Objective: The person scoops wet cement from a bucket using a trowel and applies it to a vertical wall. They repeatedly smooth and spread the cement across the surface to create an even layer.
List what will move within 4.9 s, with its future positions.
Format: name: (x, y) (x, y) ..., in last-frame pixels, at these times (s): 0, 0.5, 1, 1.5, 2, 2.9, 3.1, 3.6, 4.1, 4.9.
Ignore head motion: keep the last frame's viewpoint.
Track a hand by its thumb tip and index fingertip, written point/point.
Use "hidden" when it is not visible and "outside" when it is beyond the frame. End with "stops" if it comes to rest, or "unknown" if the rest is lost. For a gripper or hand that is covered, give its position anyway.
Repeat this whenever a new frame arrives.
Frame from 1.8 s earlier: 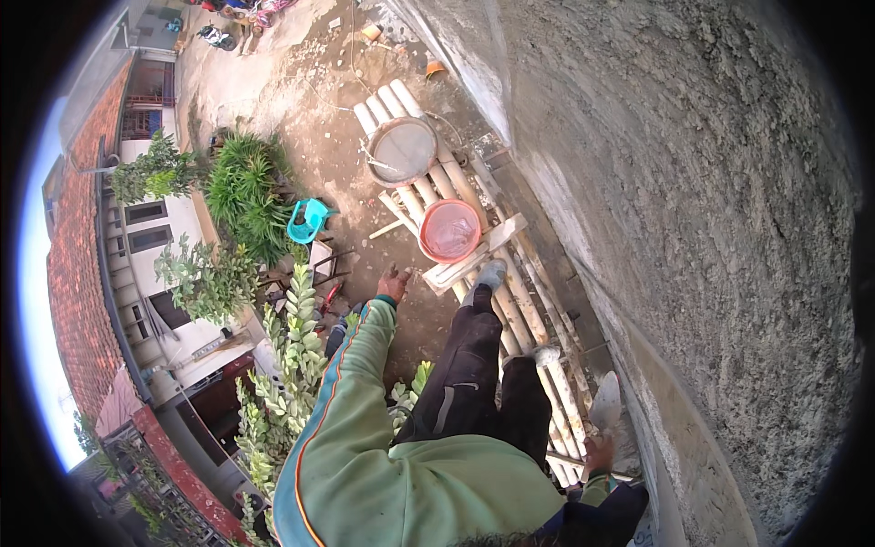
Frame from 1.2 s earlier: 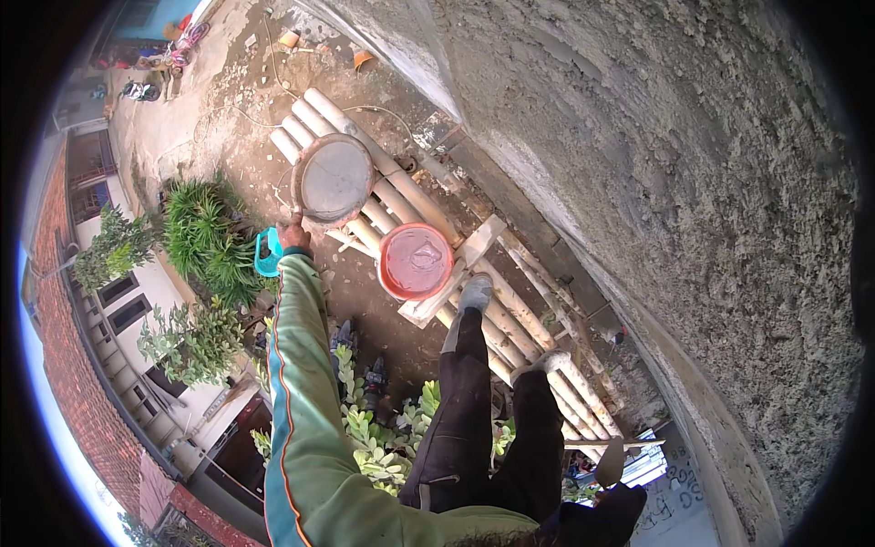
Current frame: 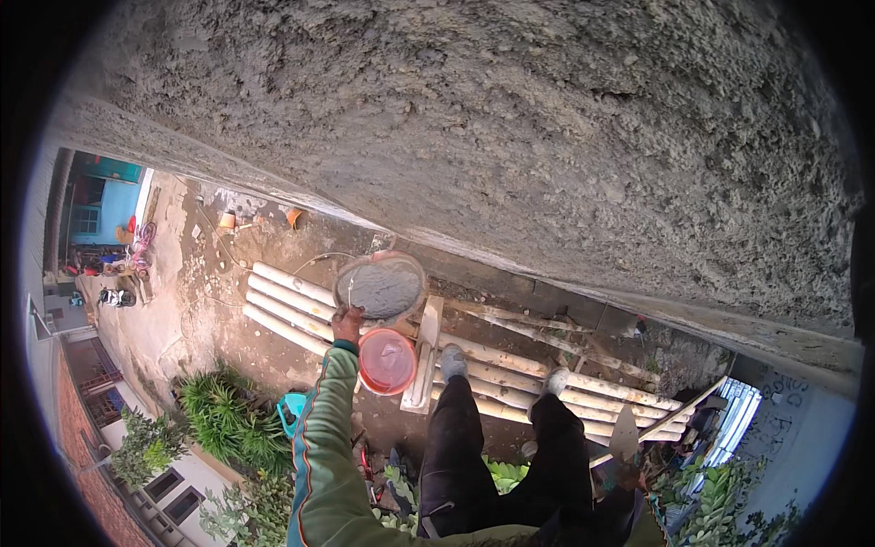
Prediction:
cement-crusted bucket with handle: (381, 287) (544, 343) (636, 414) (648, 429) stops
wooden-handled trowel: (623, 443) (574, 383) (661, 434) (664, 442) (660, 400) (656, 433) (660, 432) (636, 448) (617, 453) (637, 428)
left hand: (357, 308)/(358, 311) (523, 354)/(513, 369) (787, 398)/(826, 364) unknown
right hand: (622, 463)/(619, 464) (562, 390)/(551, 390) (652, 436)/(649, 429) (650, 444)/(649, 441) (649, 404)/(649, 410) (645, 438)/(640, 437) (649, 430)/(647, 433) (628, 453)/(622, 456) (613, 455)/(607, 460) (636, 427)/(630, 426)

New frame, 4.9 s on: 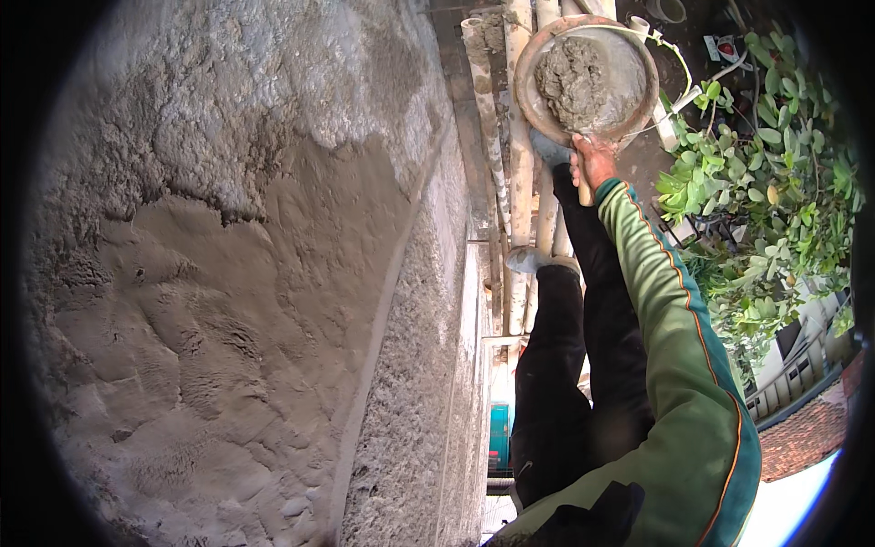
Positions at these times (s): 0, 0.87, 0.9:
wooden-handled trowel: (578, 116) (713, 248) (743, 283)
right hand: (573, 136)/(574, 140) (607, 365)/(586, 268) (584, 407)/(586, 296)

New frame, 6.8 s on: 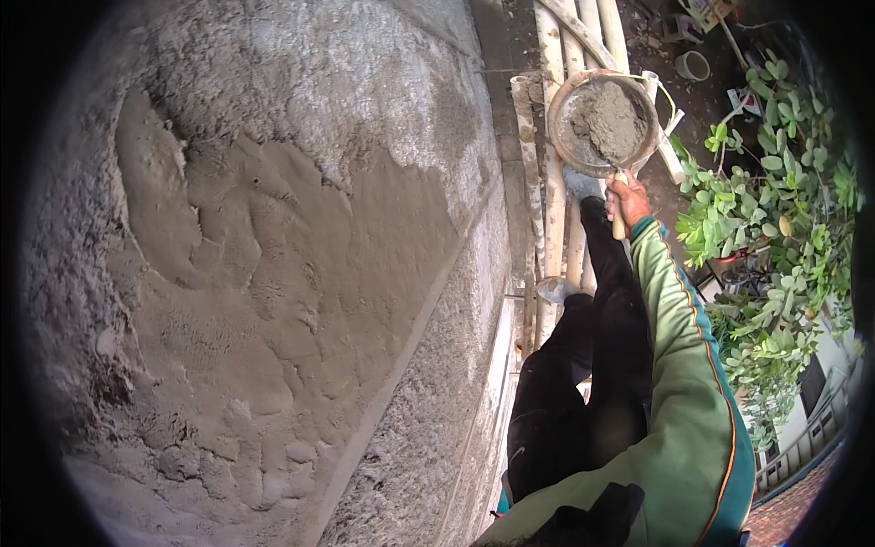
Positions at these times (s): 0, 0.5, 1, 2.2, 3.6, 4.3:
wooden-handled trowel: (617, 150) (400, 134) (248, 312) (259, 340) (613, 147) (141, 347)
right hand: (608, 182)/(610, 178) (291, 319)/(338, 228) (285, 389)/(293, 355) (289, 349)/(310, 342) (604, 161)/(607, 164) (220, 433)/(238, 331)

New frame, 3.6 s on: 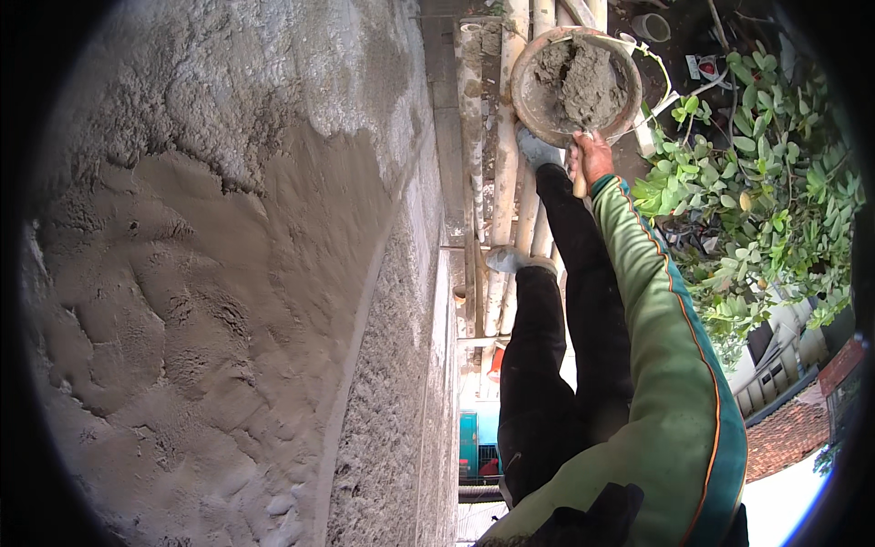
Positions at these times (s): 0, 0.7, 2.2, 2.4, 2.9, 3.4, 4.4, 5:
wooden-handled trowel: (587, 116) hidden (254, 468) (181, 446) (185, 466) (232, 473) (224, 473) (240, 490)

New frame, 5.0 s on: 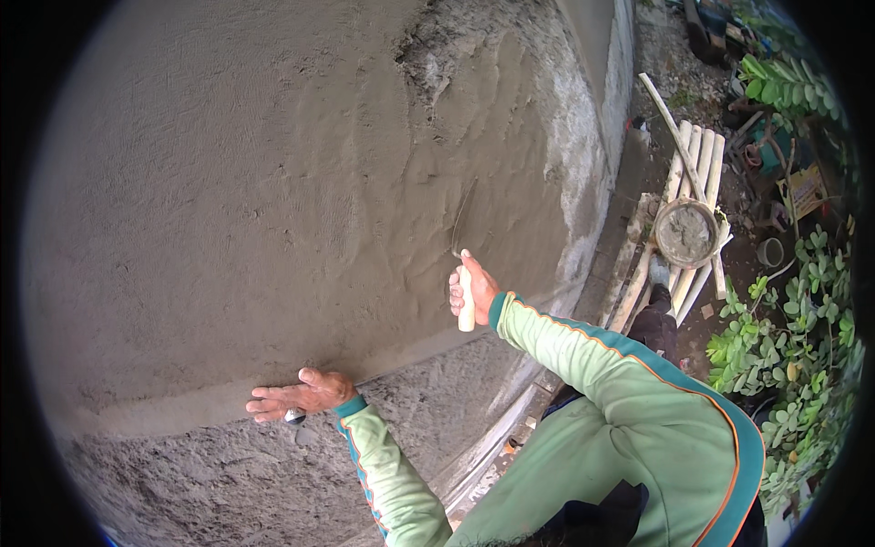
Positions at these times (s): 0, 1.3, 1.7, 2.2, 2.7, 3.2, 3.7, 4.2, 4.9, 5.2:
wooden-handled trowel: (458, 243) (689, 260) (688, 248) (694, 223) (694, 105) (558, 211) (704, 228) (702, 247) (683, 244) (698, 227)
left hand: (301, 372)/(253, 391) (342, 324)/(299, 325) (333, 314)/(289, 316) (266, 403)/(243, 427) (290, 384)/(261, 414) (278, 393)/(254, 422) unknown
right hand: (465, 251)/(457, 282) (687, 259)/(686, 271) (684, 255)/(681, 263) (687, 238)/(686, 234) (638, 99)/(660, 104) (554, 254)/(565, 239) (713, 226)/(718, 234) (696, 267)/(703, 268) (670, 252)/(673, 254) (694, 242)/(690, 239)

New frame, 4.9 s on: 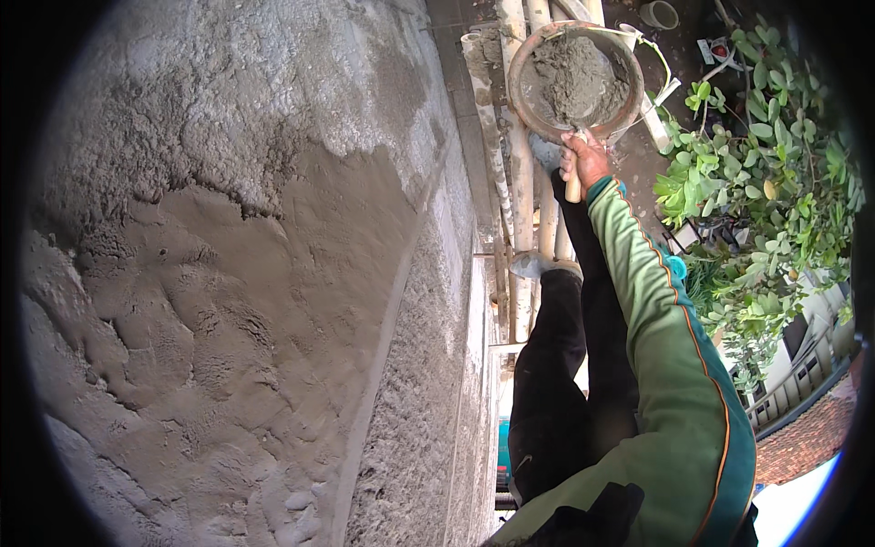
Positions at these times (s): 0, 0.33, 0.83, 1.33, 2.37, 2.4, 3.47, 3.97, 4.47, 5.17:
wooden-handled trowel: (580, 112) (653, 184) hidden (178, 503) hidden hidden hidden (627, 104) (714, 174) (737, 213)
right hand: (562, 137)/(568, 135) (647, 233)/(631, 217) unknown

